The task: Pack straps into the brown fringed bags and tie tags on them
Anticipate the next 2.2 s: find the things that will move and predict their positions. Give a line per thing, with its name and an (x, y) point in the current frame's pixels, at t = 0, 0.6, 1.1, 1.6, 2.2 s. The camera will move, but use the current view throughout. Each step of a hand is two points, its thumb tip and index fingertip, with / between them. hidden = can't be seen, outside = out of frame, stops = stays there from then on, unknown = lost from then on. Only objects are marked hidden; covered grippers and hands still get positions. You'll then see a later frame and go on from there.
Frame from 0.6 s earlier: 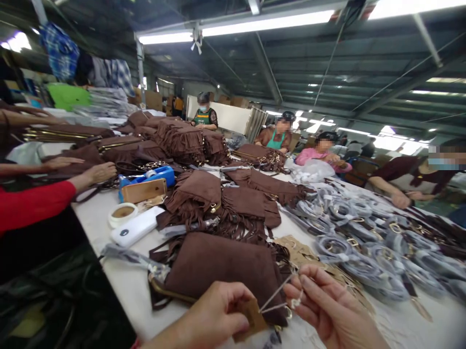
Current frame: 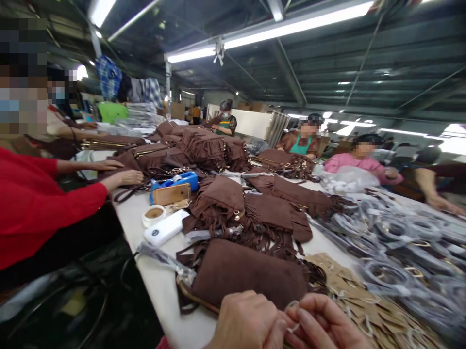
kraft paper tag with white string: (265, 337) (242, 329) outside outside hidden
left hand: (282, 320)/(272, 332) (280, 271)/(265, 293) outside (295, 299)/(323, 291) (302, 311)/(323, 297)

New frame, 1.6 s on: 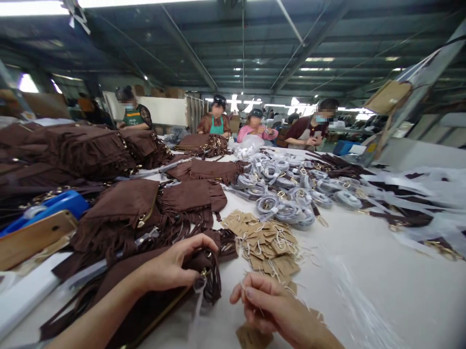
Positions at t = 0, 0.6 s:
brown fringed bag with gold zipper: (146, 291) (139, 299)
right hand: (241, 287)/(237, 302) (209, 314)/(205, 326)

